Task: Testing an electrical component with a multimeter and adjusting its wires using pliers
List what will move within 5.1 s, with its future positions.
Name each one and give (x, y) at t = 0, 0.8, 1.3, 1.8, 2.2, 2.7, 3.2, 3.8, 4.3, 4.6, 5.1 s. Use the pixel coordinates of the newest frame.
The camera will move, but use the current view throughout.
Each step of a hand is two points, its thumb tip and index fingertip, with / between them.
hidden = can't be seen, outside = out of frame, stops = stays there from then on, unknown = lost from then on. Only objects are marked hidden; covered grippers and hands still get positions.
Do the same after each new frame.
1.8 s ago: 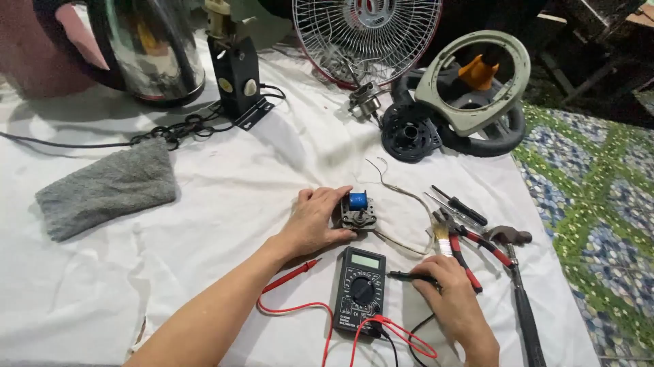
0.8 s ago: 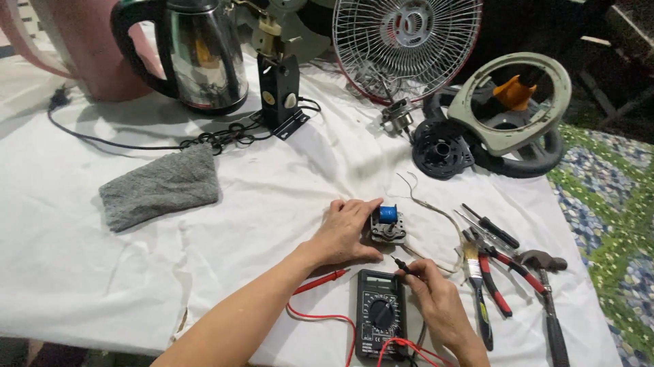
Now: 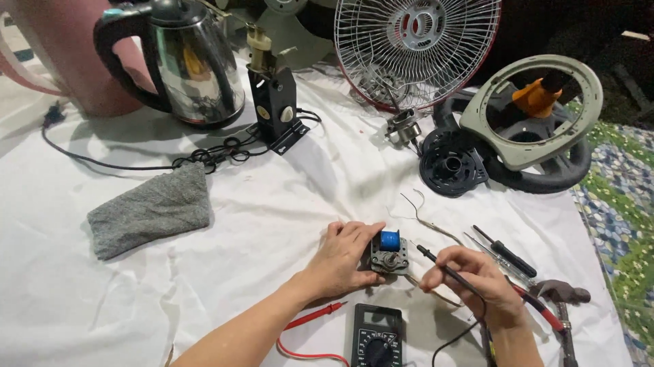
black multimeter probe: (442, 266) (431, 249) (430, 251) (434, 251) (437, 251) (442, 251) (438, 252) (435, 253) stops
red multimeter probe: (316, 314) (316, 314) (316, 314) (316, 314) (313, 316) (337, 249) (341, 236) (352, 247) stops
left hand: (386, 284)/(384, 225) (381, 282)/(383, 225) (381, 283)/(384, 224) (375, 275)/(368, 221) (305, 336)/(299, 320) (335, 248)/(334, 243) (330, 227)/(330, 235) (341, 238)/(339, 247) (353, 245)/(360, 245) stops
right hand: (454, 271)/(436, 262) (432, 250)/(419, 249) (428, 252)/(418, 250) (431, 251)/(422, 252) (432, 252)/(425, 252) (438, 250)/(430, 250) (436, 252)/(428, 250) (432, 253)/(423, 252) stops

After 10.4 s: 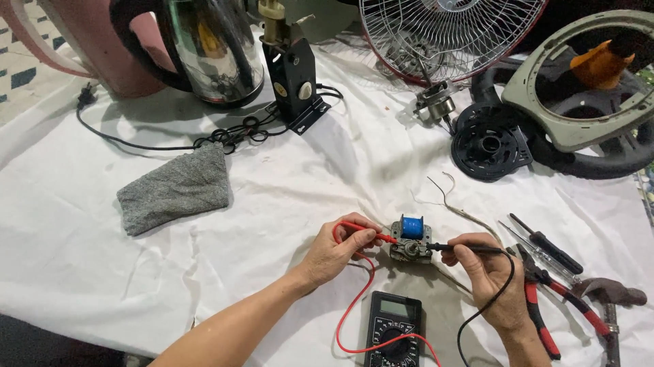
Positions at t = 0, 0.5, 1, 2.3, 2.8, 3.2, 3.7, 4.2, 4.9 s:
black multimeter probe: (460, 248) (459, 251) (453, 254) (449, 256) (452, 256) (455, 255) (450, 258) (453, 255) (455, 254)
right hand: (461, 246)/(452, 246) (458, 247)/(452, 251) (449, 252)/(443, 253) (442, 256)/(436, 255) (450, 254)/(444, 256) stops

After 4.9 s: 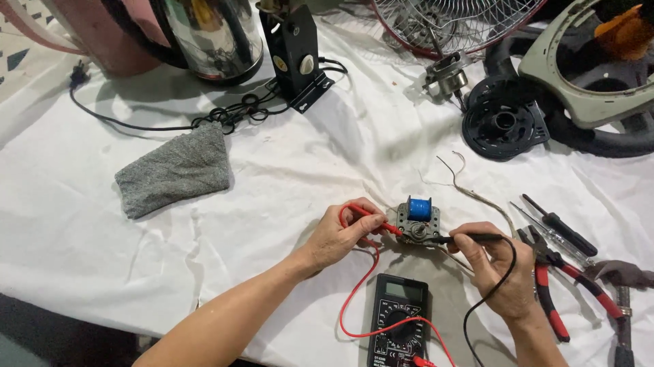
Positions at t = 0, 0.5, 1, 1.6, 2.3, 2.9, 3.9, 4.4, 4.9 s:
left hand: (383, 217)/(384, 222) (381, 216)/(383, 221) (382, 217)/(384, 221) (382, 217)/(384, 222) (382, 217)/(384, 221) (383, 217)/(385, 221) (374, 207)/(378, 210) (380, 214)/(386, 215) (382, 216)/(393, 216)

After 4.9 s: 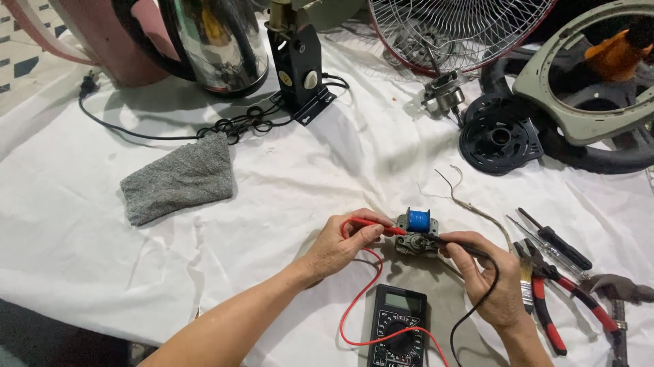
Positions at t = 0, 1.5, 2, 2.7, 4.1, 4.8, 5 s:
black multimeter probe: (456, 244) (474, 235) (463, 245) (461, 248) (460, 238) (463, 239) (466, 240)
right hand: (450, 246)/(441, 240) (475, 233)/(466, 229) (458, 244)/(453, 242) (456, 246)/(451, 244) (455, 236)/(450, 238) (455, 238)/(450, 238) (460, 236)/(455, 240)

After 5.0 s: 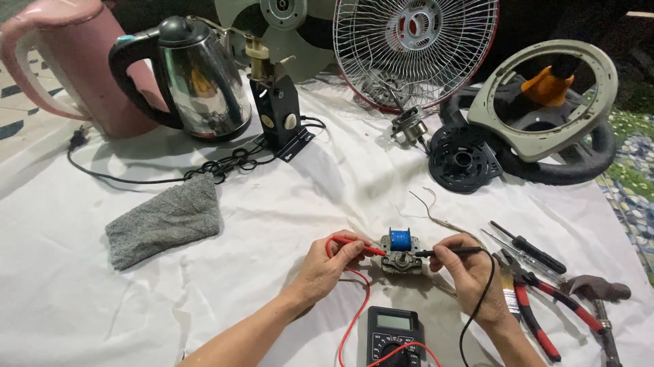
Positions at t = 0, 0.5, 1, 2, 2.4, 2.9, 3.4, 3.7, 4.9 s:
black multimeter probe: (446, 252) (453, 257) (443, 259) (445, 259) (446, 261) (446, 262) (439, 265) (440, 265) (443, 260)
right hand: (440, 248)/(436, 253) (447, 251)/(440, 260) (434, 257)/(432, 262) (438, 256)/(432, 262) (438, 257)/(435, 265) (436, 257)/(435, 266) (429, 263)/(426, 270) (431, 260)/(428, 267) (437, 256)/(434, 263)

